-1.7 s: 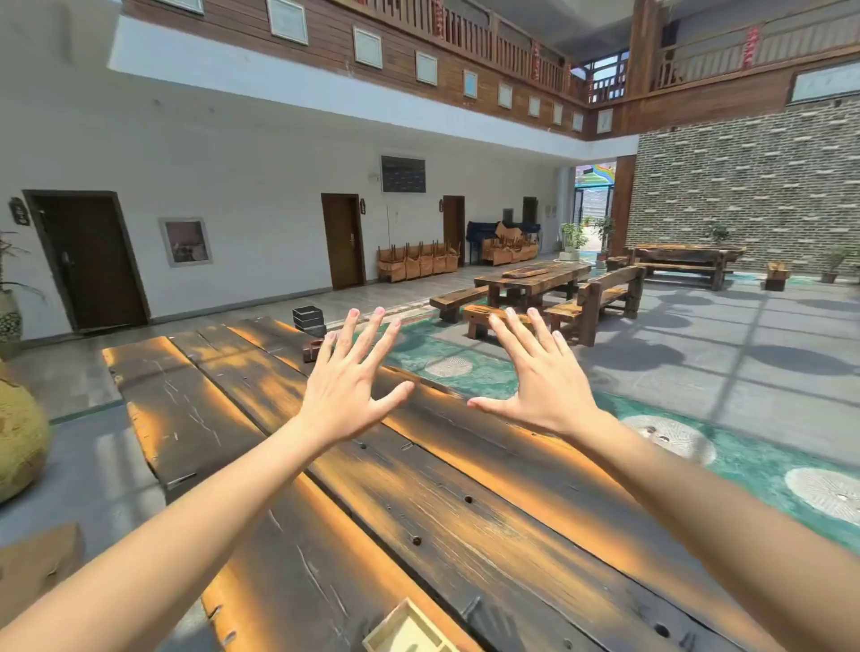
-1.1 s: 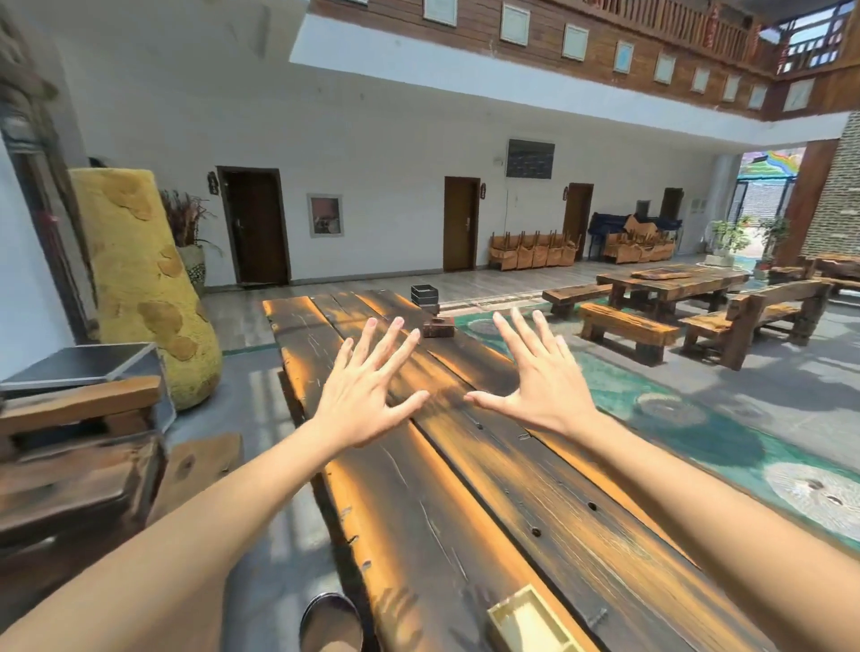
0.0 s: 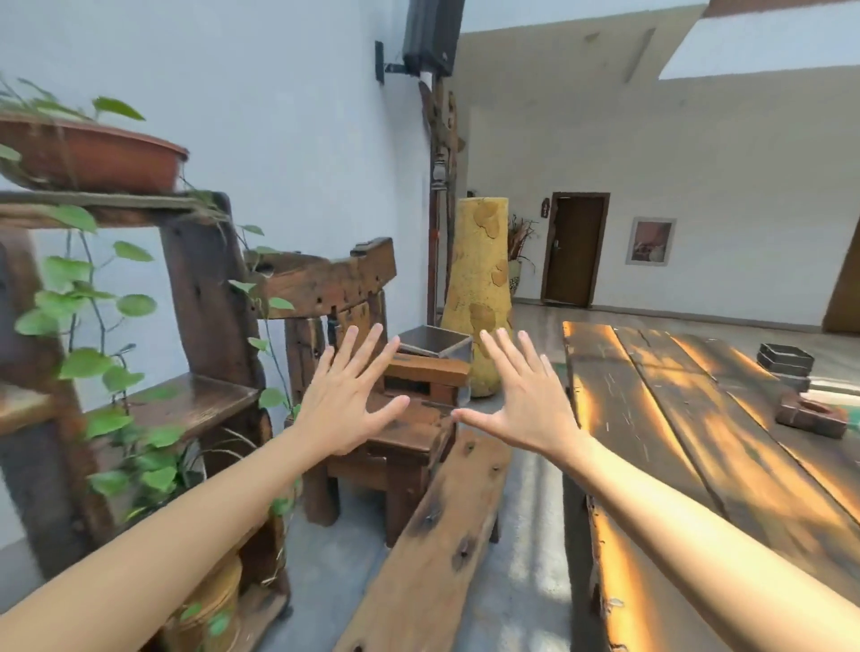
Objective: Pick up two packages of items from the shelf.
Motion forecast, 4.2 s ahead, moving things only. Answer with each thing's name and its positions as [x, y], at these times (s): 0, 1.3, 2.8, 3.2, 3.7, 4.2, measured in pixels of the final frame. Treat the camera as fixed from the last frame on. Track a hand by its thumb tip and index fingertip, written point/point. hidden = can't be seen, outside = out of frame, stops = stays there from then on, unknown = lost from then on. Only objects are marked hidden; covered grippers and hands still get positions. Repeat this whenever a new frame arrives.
left hand: [404, 396]/[395, 337] outside outside outside outside outside
right hand: [452, 406]/[485, 328] outside outside outside outside outside

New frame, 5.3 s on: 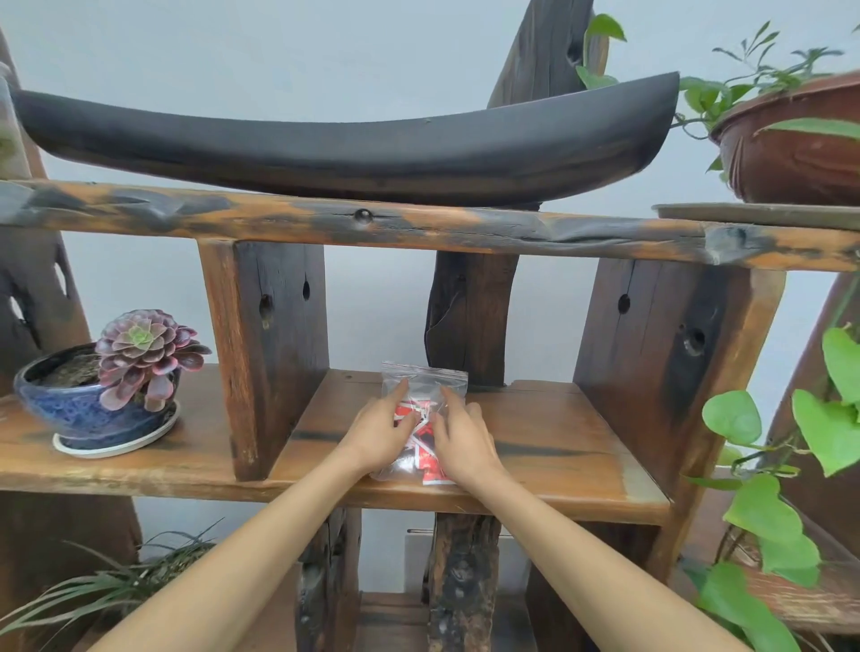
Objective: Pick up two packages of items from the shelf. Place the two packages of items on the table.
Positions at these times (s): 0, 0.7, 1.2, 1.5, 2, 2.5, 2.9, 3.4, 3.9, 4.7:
clear zip bag for red sachets: [421, 422] [461, 509] outside outside outside hidden hidden hidden hidden hidden
bunch of red sachets: [422, 437] [461, 520] outside outside outside hidden hidden hidden hidden hidden
left hand: [417, 412]/[408, 377] [436, 483]/[440, 445] outside/[492, 648] outside outside unknown
right hand: [437, 408]/[442, 384] [487, 473]/[494, 448] outside outside outside unknown

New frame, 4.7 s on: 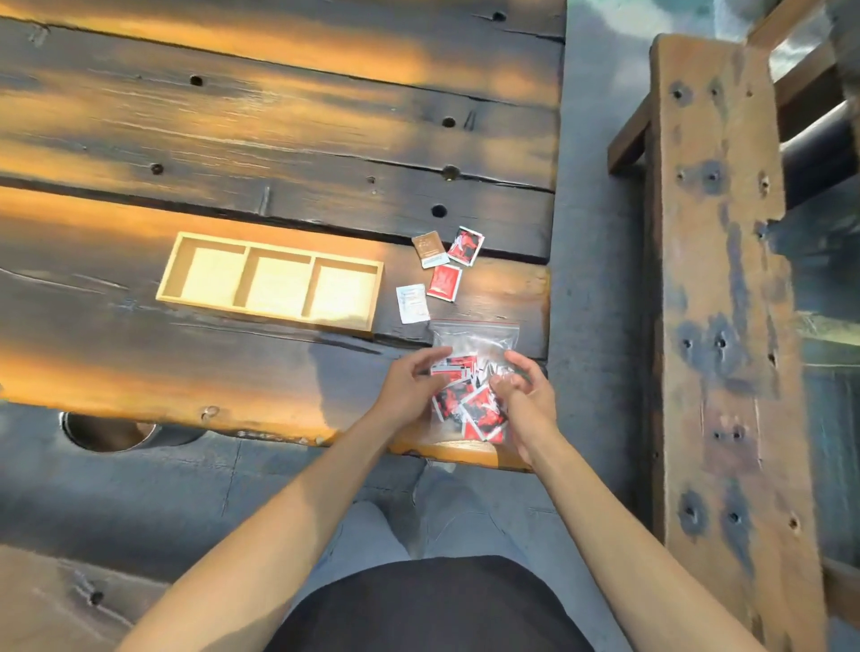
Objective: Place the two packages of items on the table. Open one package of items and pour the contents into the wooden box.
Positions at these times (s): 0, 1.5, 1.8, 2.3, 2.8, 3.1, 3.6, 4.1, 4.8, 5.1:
clear zip bag for red sachets: [472, 383] [477, 393] [476, 399] [452, 399] [330, 400] [301, 410] [304, 414] [303, 412] [331, 394] [346, 382]
bunch of red sachets: [469, 398] [476, 408] [479, 416] [457, 417] hidden hidden hidden [290, 419] [319, 407] [327, 403]
left hand: [445, 381]/[451, 354] [449, 349]/[455, 347] [465, 345]/[475, 351] [437, 363]/[437, 373] [325, 384]/[337, 393] [285, 407]/[290, 414] [284, 411]/[278, 417] [258, 416]/[235, 430] [288, 382]/[277, 399] [298, 392]/[294, 390]
right hand: [493, 384]/[502, 359] [470, 332]/[468, 323] [478, 340]/[471, 344] [444, 367]/[448, 374] [332, 398]/[331, 401] [300, 403]/[298, 410] [327, 398]/[318, 399] [349, 378]/[346, 379] [362, 448]/[363, 405] [333, 432]/[337, 399]

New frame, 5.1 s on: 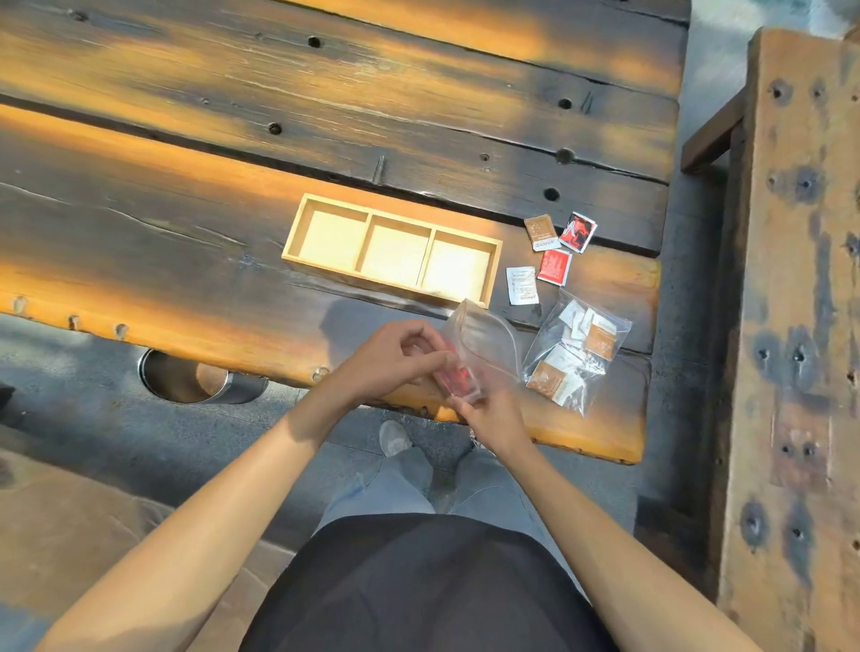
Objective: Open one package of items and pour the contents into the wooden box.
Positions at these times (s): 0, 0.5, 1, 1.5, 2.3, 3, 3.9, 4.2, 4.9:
clear zip bag for red sachets: [477, 355] [476, 353] [459, 314] [456, 292] [458, 288] [466, 293] [470, 299] [467, 303] [469, 317]
bunch of red sachets: [457, 374] [456, 371] [459, 355] [450, 328] [458, 277] [463, 262] stops
left hand: [451, 360]/[442, 357] [436, 378]/[441, 355] [441, 360]/[443, 358] [438, 322]/[439, 328] [446, 295]/[452, 302] [462, 297]/[462, 291] [464, 305]/[460, 299] [446, 272]/[454, 288] [459, 297]/[464, 302]
right hand: [448, 403]/[451, 372] [460, 393]/[462, 366] [470, 361]/[469, 355] [470, 333]/[460, 335] [468, 332]/[462, 313] [497, 291]/[476, 290] [491, 308]/[481, 295] [493, 312]/[484, 290] [515, 279]/[502, 288]

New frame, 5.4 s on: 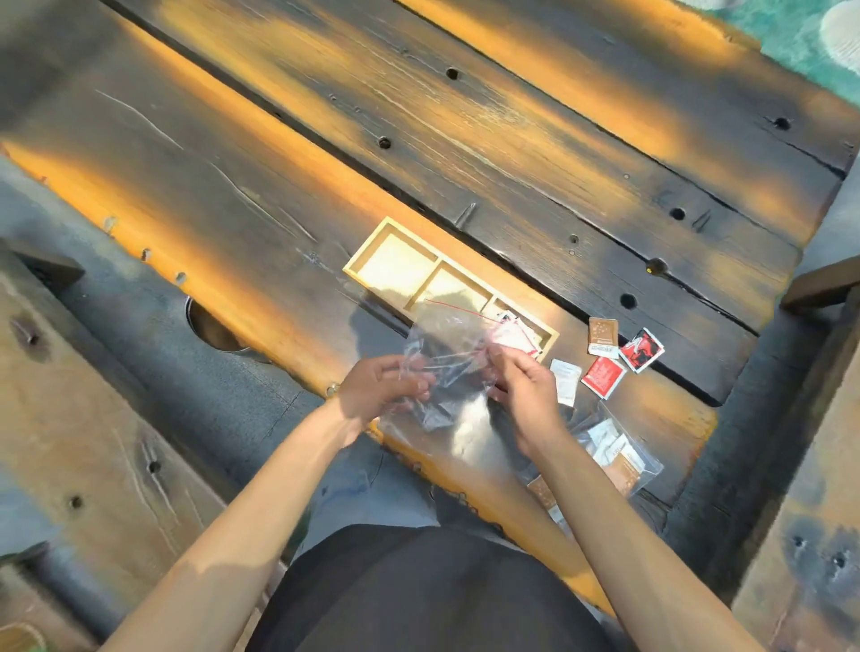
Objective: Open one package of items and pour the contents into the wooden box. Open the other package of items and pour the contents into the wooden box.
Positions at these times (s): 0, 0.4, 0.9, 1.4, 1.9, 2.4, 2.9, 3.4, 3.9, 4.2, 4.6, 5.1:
clear zip bag for red sachets: [443, 376] [336, 314] [283, 272] [292, 280] [281, 279] stops
clear zip bag for brown and white sachets: [605, 464] [605, 464] [605, 464] [605, 464] [605, 464] [605, 464] [588, 473] [605, 470] [611, 473] [607, 474] [599, 473] [599, 474]
bunch of brown and white sachets: [607, 464] [607, 464] [607, 464] [607, 464] [607, 464] [607, 464] [587, 474] [593, 479] [604, 483] [594, 485] [591, 498] [591, 497]
left hand: [430, 390]/[429, 368] [294, 303]/[300, 303] [235, 270]/[243, 277] [239, 268]/[240, 262] [307, 302]/[307, 289] [459, 402]/[464, 388] [603, 451]/[585, 426] [623, 447]/[627, 450] [619, 440]/[630, 456] [611, 439]/[613, 425] [622, 473]/[623, 480] [615, 472]/[619, 482]
right hand: [490, 352]/[478, 353] [384, 300]/[380, 299] [296, 279]/[291, 281] [313, 298]/[322, 298] [427, 350]/[426, 344] [568, 446]/[561, 434] [656, 505]/[657, 494] [670, 480]/[651, 480] [667, 493]/[652, 484] [651, 487]/[641, 484] [628, 475]/[620, 483] [611, 482]/[615, 489]

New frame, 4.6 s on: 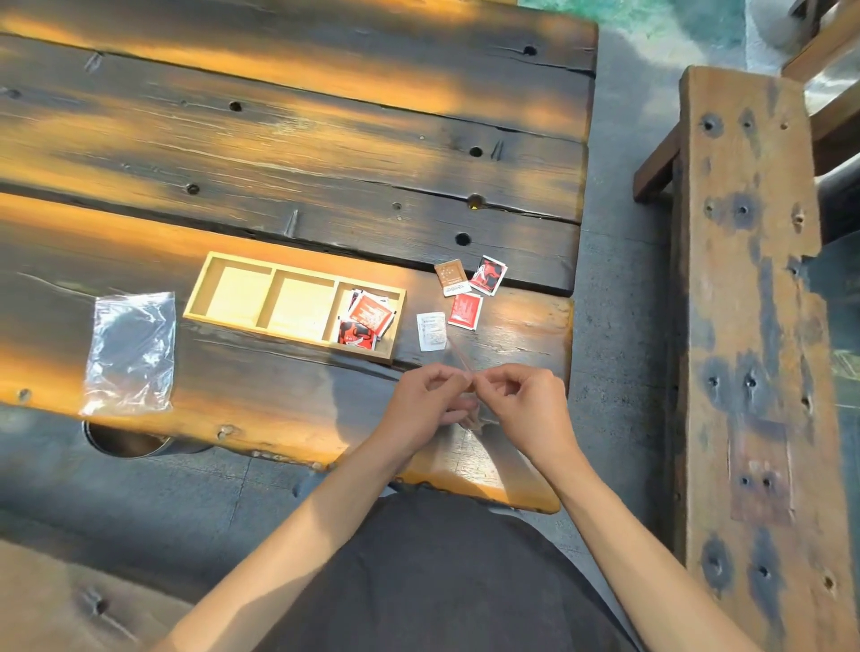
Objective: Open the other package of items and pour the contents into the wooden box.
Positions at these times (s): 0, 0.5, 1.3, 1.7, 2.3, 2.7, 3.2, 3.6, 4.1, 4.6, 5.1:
clear zip bag for brown and white sachets: [468, 390] [468, 391] [465, 398] [468, 400] [467, 389] [470, 379] [393, 353] [309, 346] [287, 323] stops
bunch of brown and white sachets: [469, 414] [469, 413] [468, 412] [464, 406] [458, 395] [448, 396] [391, 392] [310, 384] [283, 354] [280, 329] [282, 311]
left hand: [467, 377]/[475, 383] [462, 379]/[473, 387] [443, 399]/[443, 410] [436, 404]/[421, 418] [440, 395]/[430, 407] [423, 396]/[418, 379] [385, 413]/[388, 389] [300, 389]/[306, 388] [269, 355]/[277, 365] [253, 368]/[260, 365] [257, 327]/[278, 332]
right hand: [478, 377]/[475, 387] [465, 389]/[472, 394] [484, 372]/[491, 386] [506, 377]/[508, 375] [426, 413]/[452, 387] [432, 416]/[442, 388] [402, 413]/[402, 385] [313, 391]/[311, 390] [281, 362]/[278, 367] [264, 378]/[267, 375] [248, 372]/[262, 362]

